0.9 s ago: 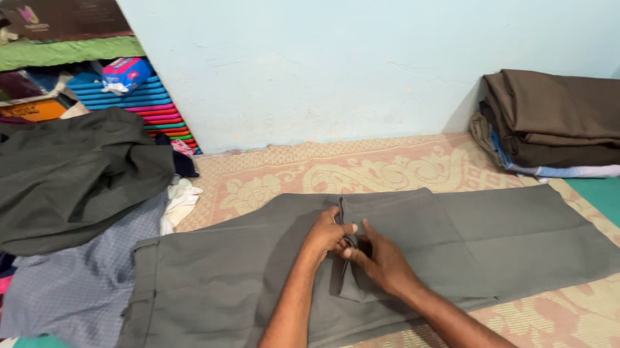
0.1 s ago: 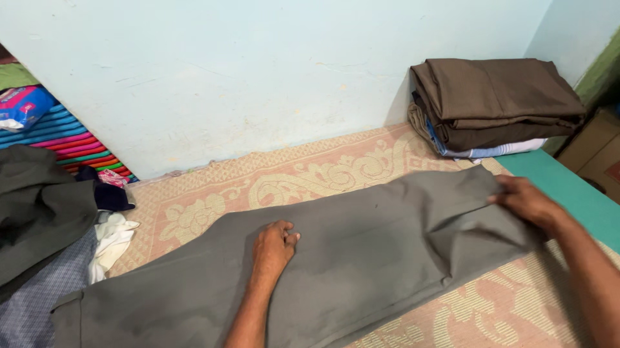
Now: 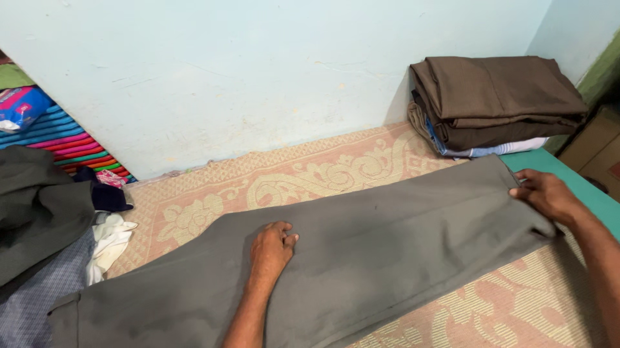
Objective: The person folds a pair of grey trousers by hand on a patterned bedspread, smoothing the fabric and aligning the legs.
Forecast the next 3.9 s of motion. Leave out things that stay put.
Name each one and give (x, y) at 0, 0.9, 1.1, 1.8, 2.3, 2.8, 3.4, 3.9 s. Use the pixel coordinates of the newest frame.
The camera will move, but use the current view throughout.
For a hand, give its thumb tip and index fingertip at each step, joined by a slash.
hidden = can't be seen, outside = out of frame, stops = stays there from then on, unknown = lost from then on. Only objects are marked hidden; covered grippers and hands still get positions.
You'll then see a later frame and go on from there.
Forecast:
left hand: (295, 238)/(288, 228) (296, 234)/(289, 227) (296, 233)/(289, 227) (300, 236)/(288, 223) (309, 236)/(290, 216) (395, 320)/(388, 301) (395, 334)/(394, 321) (331, 248)/(315, 227)
right hand: (510, 193)/(513, 180) (535, 200)/(546, 201) (536, 195)/(545, 189) (465, 207)/(475, 175) (445, 227)/(450, 191) (444, 301)/(440, 281) (368, 257)/(367, 229) (386, 220)/(391, 187)

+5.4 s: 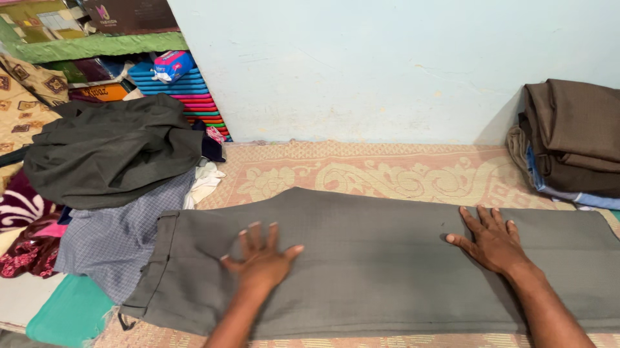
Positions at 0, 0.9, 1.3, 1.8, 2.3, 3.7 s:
left hand: (298, 248)/(272, 228) (347, 204)/(325, 186) (313, 206)/(293, 189) (312, 204)/(293, 187) (311, 204)/(291, 187) (342, 217)/(335, 196)
right hand: (449, 240)/(461, 211) (448, 237)/(463, 208) (446, 240)/(464, 210) (530, 248)/(559, 230) (415, 328)/(420, 319) (544, 235)/(578, 215)

